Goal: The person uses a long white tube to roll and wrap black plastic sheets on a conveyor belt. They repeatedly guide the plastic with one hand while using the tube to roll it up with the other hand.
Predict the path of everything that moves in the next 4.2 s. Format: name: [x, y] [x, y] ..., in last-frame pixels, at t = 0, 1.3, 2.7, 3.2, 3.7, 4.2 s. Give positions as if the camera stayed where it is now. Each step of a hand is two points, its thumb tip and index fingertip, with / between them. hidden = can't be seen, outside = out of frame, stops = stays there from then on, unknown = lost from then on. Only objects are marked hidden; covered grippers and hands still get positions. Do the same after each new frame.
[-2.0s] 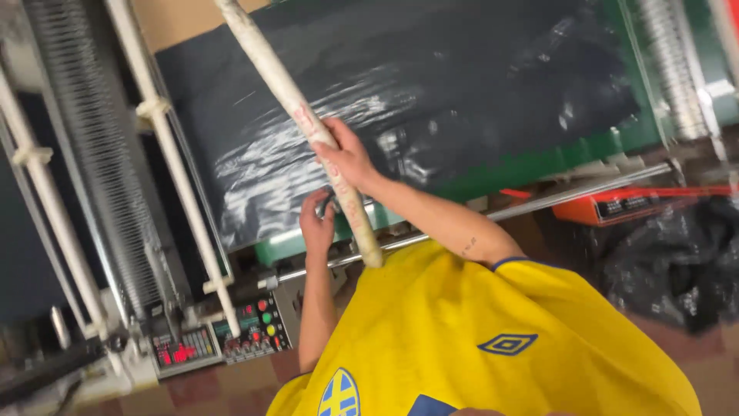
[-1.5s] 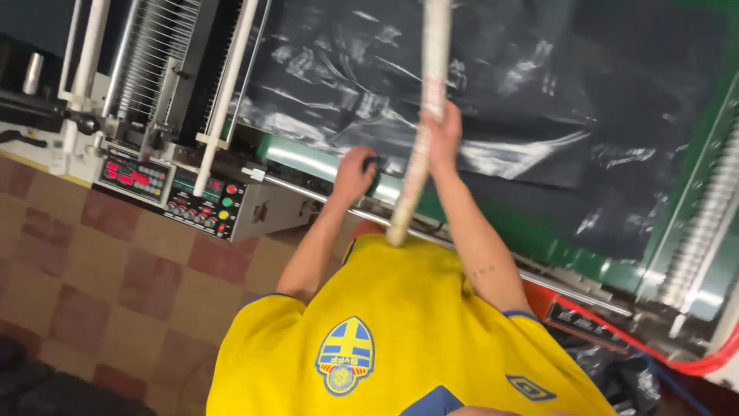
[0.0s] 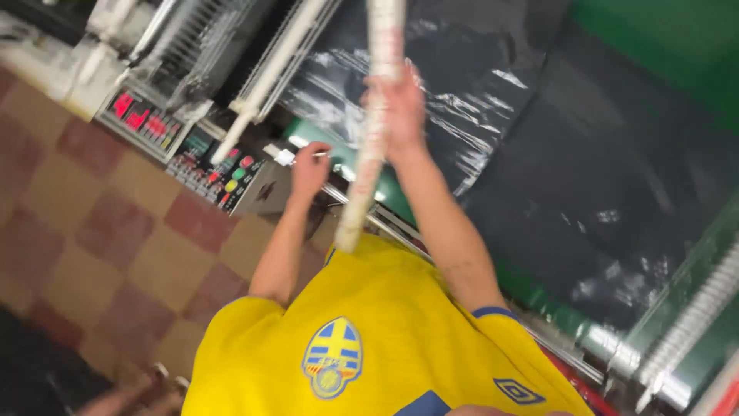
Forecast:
long white tube with red lettering: [385, 76] [502, 141] [593, 168] [388, 85] [592, 181] [567, 195]
left hand: [325, 157]/[329, 148] [396, 158]/[396, 133] [440, 208]/[444, 193] [337, 167]/[338, 163] [398, 211]/[401, 208] [418, 241]/[423, 238]
right hand: [375, 82]/[389, 69] [482, 155]/[491, 146] [555, 199]/[580, 183] [383, 106]/[386, 88] [575, 189]/[599, 184] [540, 210]/[562, 209]

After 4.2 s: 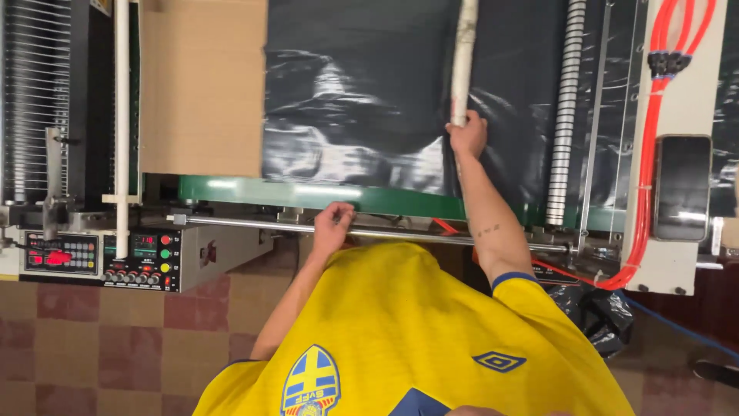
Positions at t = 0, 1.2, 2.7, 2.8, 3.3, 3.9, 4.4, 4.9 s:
long white tube with red lettering: [460, 98] [182, 99] [347, 90] [322, 89] [223, 131] [267, 165] [532, 121] [445, 81]
left hand: [350, 213]/[352, 208] [265, 198]/[265, 194] [337, 206]/[340, 185] [311, 207]/[312, 190] [234, 201]/[229, 192] [266, 221]/[265, 213] [379, 188]/[380, 172] [359, 190]/[361, 177]
right hand: [447, 125]/[464, 113] [188, 126]/[184, 103] [343, 130]/[350, 104] [318, 123]/[321, 98] [226, 165]/[225, 141] [278, 200]/[274, 169] [522, 129]/[530, 122] [435, 102]/[443, 92]

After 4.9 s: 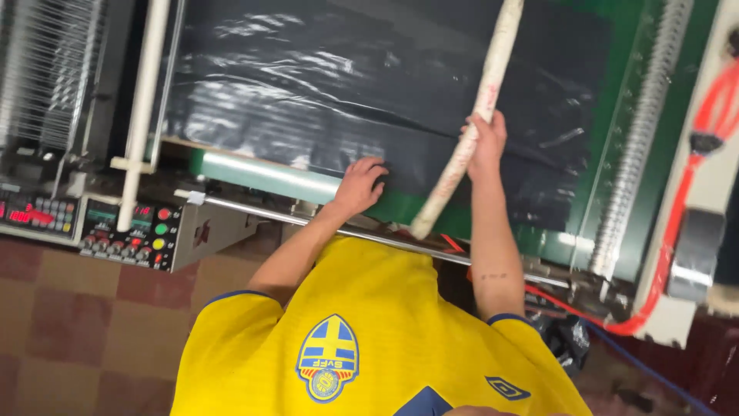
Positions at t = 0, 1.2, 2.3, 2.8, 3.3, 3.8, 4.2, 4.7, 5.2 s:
long white tube with red lettering: [487, 98] [578, 161] [349, 101] [547, 142] [482, 106] [294, 93] [390, 99] [583, 154] [449, 103]
left hand: [382, 186]/[386, 174] [392, 195]/[398, 177] [289, 201]/[289, 194] [415, 200]/[420, 188] [375, 205]/[383, 185] [264, 198]/[263, 185] [297, 197]/[298, 187] [392, 200]/[399, 179] [364, 204]/[370, 185]
right hand: [474, 116]/[482, 108] [570, 168]/[571, 167] [352, 119]/[347, 107] [540, 155]/[544, 150] [477, 120]/[483, 111] [297, 112]/[294, 91] [381, 116]/[390, 103] [563, 163]/[584, 157] [436, 123]/[454, 103]

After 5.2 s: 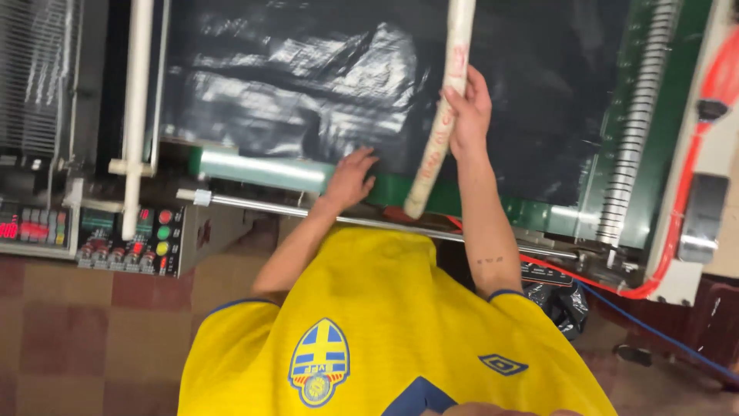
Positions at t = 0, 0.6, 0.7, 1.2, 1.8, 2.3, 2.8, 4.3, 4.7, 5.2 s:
long white tube with red lettering: [456, 69] [335, 70] [395, 70] [570, 110] [360, 66] [363, 75] [564, 139] [557, 137] [573, 130] [398, 73]
left hand: [370, 181]/[376, 161] [292, 189]/[290, 179] [309, 191]/[310, 181] [388, 184]/[387, 163] [311, 173]/[310, 160] [305, 173]/[306, 166] [406, 187]/[408, 166] [384, 194]/[389, 187] [410, 194]/[409, 171] [330, 187]/[329, 170]
right hand: [444, 91]/[461, 69] [333, 83]/[337, 75] [392, 88]/[399, 77] [555, 123]/[573, 120] [351, 90]/[353, 72] [356, 97]/[362, 85] [551, 142]/[562, 141] [554, 145]/[545, 147] [569, 144]/[564, 144] [395, 85]/[388, 72]

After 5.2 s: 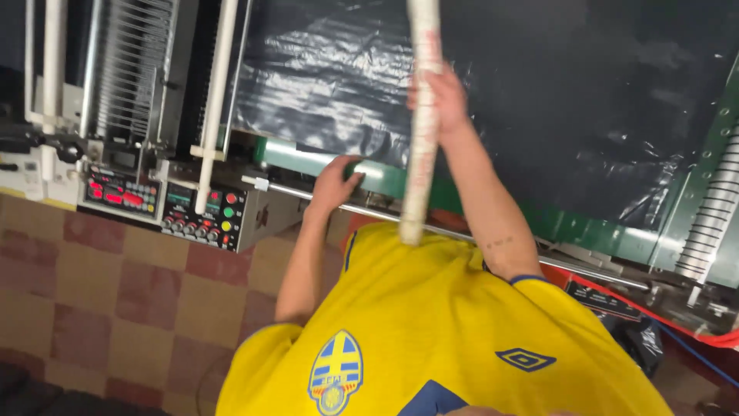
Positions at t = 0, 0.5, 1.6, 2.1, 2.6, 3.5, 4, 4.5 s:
long white tube with red lettering: [428, 62] [451, 88] [424, 67] [413, 95] [673, 153] [362, 78] [606, 105] [589, 129]
left hand: [358, 172]/[359, 156] [385, 175]/[384, 162] [338, 171]/[337, 157] [352, 160]/[352, 151] [464, 177]/[469, 159] [317, 185]/[315, 176] [416, 223]/[419, 217] [451, 237]/[452, 234]
right hand: [423, 74]/[419, 62] [445, 103]/[447, 91] [421, 88]/[411, 74] [410, 113]/[413, 97] [656, 162]/[663, 158] [362, 101]/[361, 85] [585, 115]/[602, 106] [571, 138]/[592, 132]

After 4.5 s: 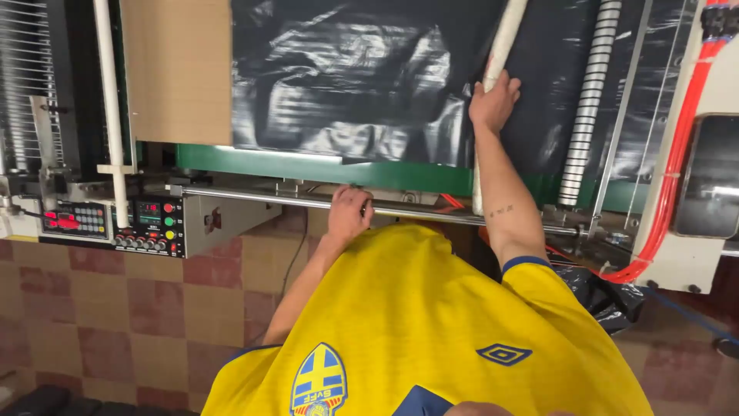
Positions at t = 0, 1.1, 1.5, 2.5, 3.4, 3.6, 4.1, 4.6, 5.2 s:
long white tube with red lettering: [494, 72] [248, 60] [173, 77] [479, 61] [217, 71] [185, 79] [326, 60] [560, 88] [347, 58]
left hand: [368, 204]/[371, 202] [287, 176]/[291, 168] [223, 191]/[223, 185] [384, 187]/[393, 163] [278, 153]/[283, 144] [280, 164]/[283, 153] [273, 175]/[274, 171] [364, 181]/[369, 158] [300, 171]/[306, 160]
right hand: [479, 84]/[498, 74] [250, 78]/[249, 54] [179, 83]/[176, 70] [469, 77]/[485, 61] [218, 61]/[210, 56] [187, 85]/[180, 84] [328, 52]/[332, 43] [540, 95]/[558, 89] [337, 88]/[351, 68]

